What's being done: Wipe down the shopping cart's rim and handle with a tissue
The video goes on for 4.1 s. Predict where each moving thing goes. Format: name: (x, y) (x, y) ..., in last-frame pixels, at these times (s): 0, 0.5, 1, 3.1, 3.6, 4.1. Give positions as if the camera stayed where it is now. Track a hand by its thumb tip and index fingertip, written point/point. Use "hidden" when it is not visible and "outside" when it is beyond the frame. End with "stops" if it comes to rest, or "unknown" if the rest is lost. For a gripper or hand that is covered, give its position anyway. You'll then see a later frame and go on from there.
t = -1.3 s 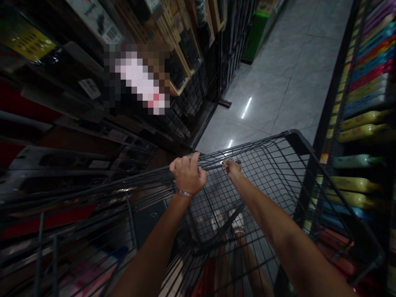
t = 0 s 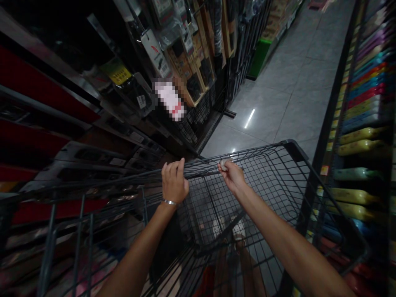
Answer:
small white tissue: (223, 166) (219, 171) (220, 172) (212, 174) (203, 172) (195, 170)
left hand: (183, 178)/(183, 159) (187, 174)/(185, 161) (188, 173)/(186, 162) (190, 174)/(187, 161) (189, 175)/(187, 160) (161, 185)/(160, 164)
right hand: (226, 156)/(223, 157) (224, 159)/(223, 159) (225, 159)/(223, 160) (217, 163)/(216, 162) (207, 164)/(205, 164) (196, 163)/(194, 164)

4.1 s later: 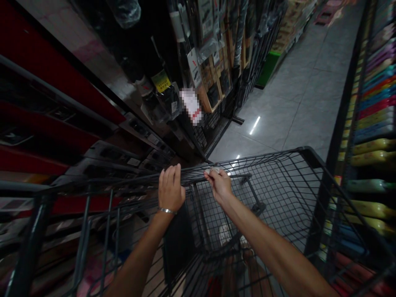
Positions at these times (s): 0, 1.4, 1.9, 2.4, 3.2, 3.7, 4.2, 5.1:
small white tissue: (212, 172) (216, 178) (209, 178) (198, 175) (204, 177) (209, 178) (201, 178) (179, 178)
left hand: (180, 184)/(181, 164) (186, 182)/(179, 164) (187, 183)/(179, 163) (181, 187)/(178, 165) (173, 188)/(168, 167) (173, 188)/(168, 168) (174, 188)/(169, 168) (164, 192)/(164, 168)
right hand: (212, 165)/(210, 166) (219, 168)/(219, 169) (211, 169)/(211, 170) (200, 165)/(198, 166) (206, 169)/(205, 170) (211, 172)/(211, 173) unknown

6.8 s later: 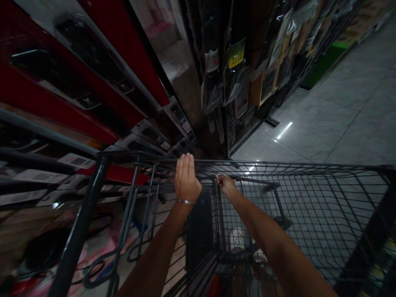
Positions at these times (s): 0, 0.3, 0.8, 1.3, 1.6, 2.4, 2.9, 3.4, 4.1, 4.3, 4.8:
small white tissue: (218, 178) (212, 175) (200, 168) (204, 165) (210, 168) (242, 176) (252, 174) (259, 169) (259, 172) (265, 172) (266, 175)
left hand: (192, 177)/(192, 154) (192, 177)/(192, 154) (192, 176)/(193, 154) (190, 177)/(192, 153) (190, 177)/(192, 153) (201, 176)/(199, 153) (238, 181)/(246, 158) (239, 174)/(245, 156) (232, 174)/(238, 155) stops
right hand: (224, 167)/(222, 167) (216, 166)/(213, 167) (204, 160)/(201, 161) (208, 161)/(205, 161) (215, 163)/(212, 162) (247, 168)/(245, 168) (260, 165)/(256, 164) (268, 158)/(262, 157) (267, 164)/(262, 165) (273, 166)/(269, 166) (273, 168)/(271, 169)

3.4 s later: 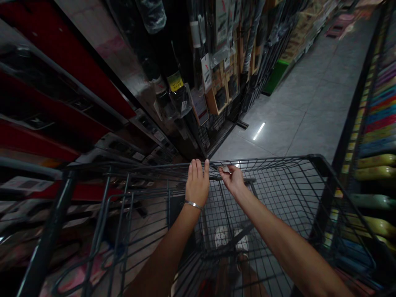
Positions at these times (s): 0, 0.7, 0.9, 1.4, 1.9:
small white tissue: (224, 170) (227, 172) (232, 172) (235, 174) (239, 167)
right hand: (230, 159)/(226, 159) (232, 165)/(229, 165) (238, 165)/(235, 166) (240, 167)/(239, 168) (244, 160)/(241, 161)

